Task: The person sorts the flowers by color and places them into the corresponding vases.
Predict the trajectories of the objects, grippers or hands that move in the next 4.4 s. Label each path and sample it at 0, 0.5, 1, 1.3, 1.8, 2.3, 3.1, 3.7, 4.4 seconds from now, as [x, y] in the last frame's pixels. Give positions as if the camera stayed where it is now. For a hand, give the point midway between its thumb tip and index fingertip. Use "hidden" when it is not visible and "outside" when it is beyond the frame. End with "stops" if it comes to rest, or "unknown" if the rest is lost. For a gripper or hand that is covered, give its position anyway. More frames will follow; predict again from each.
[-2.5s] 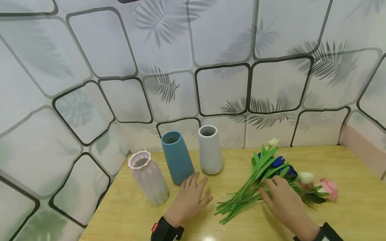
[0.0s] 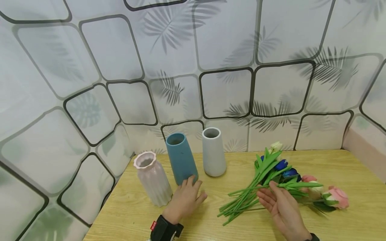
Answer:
white tulip: [283, 186] [283, 182] [286, 178] [287, 172] [288, 170] [289, 175] [249, 178] [240, 152] [235, 128]
left hand: [204, 188] [203, 188] [206, 185] [208, 173] [210, 158] stops
right hand: [270, 182] [266, 180] [268, 179] [266, 173] [262, 175] [251, 173] [227, 151] [218, 137] [214, 128]

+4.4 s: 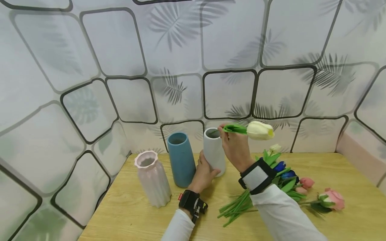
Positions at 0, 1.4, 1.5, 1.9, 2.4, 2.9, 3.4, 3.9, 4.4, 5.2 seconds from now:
white tulip: [239, 129] [224, 125] [221, 126] [225, 128] stops
white tulip: [270, 160] [270, 160] [270, 160] [270, 160] [270, 160] [270, 160] [264, 168] [266, 164] [266, 163] [260, 159]
left hand: [211, 159] [211, 159] [212, 159] [212, 159] [211, 164] [212, 178] [210, 178] [209, 178] [206, 166] [210, 159]
right hand: [218, 128] [218, 134] [219, 135] [223, 141] [234, 164] [255, 185] [253, 187] [255, 166] [255, 165] [250, 161]

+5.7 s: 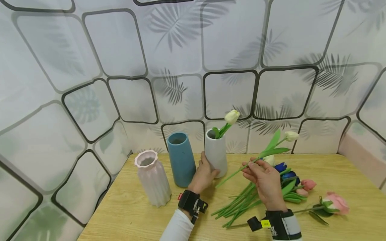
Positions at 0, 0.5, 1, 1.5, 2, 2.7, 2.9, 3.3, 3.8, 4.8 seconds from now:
white tulip: [263, 154] [294, 157] [269, 187] [253, 172] [229, 140] [215, 130] stops
right hand: [249, 160] [257, 156] [242, 159] [229, 148] [220, 137] [218, 139] [219, 141] [219, 144] [221, 155] [235, 166]

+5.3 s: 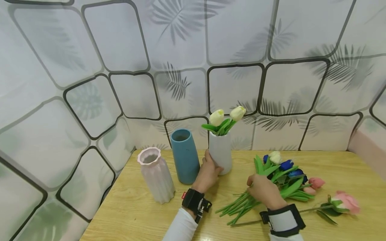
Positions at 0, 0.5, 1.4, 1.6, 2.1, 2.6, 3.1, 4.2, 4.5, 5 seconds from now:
white tulip: [265, 173] [264, 175] [256, 170] [252, 167] [248, 164] [276, 162] [283, 182] [249, 152] [233, 130] [224, 137]
right hand: [246, 187] [245, 194] [241, 170] [242, 169] [237, 164] [248, 159] [249, 160] [226, 138] [225, 133] [227, 135]

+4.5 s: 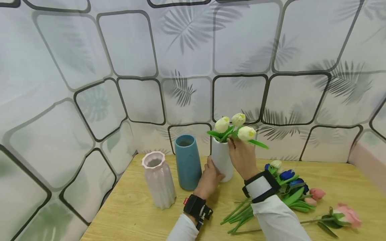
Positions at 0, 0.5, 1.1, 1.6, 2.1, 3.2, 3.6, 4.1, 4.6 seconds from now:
white tulip: [237, 137] [228, 144] stops
white tulip: [271, 174] [271, 174] [271, 174] [271, 174] [271, 174] [268, 180] [267, 177] [264, 177] [262, 173]
left hand: [217, 164] [217, 164] [217, 164] [215, 172] [215, 179] [216, 182] [216, 182] [216, 180] [212, 167]
right hand: [229, 140] [231, 141] [234, 163] [253, 187] [261, 194] [258, 200] [253, 186] [252, 178] [251, 173]

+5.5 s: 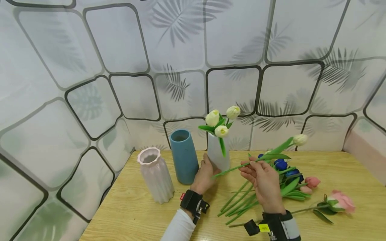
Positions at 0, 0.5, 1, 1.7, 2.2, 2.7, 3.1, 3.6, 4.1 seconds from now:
white tulip: [267, 156] [290, 173] [262, 179] [232, 128] [227, 124] stops
left hand: [212, 161] [211, 161] [212, 159] [213, 159] [213, 160] [212, 160] [210, 162] [209, 166] [207, 171]
right hand: [250, 158] [253, 158] [239, 152] [225, 133] [226, 139] [238, 171] [256, 194] [252, 188] [253, 179]

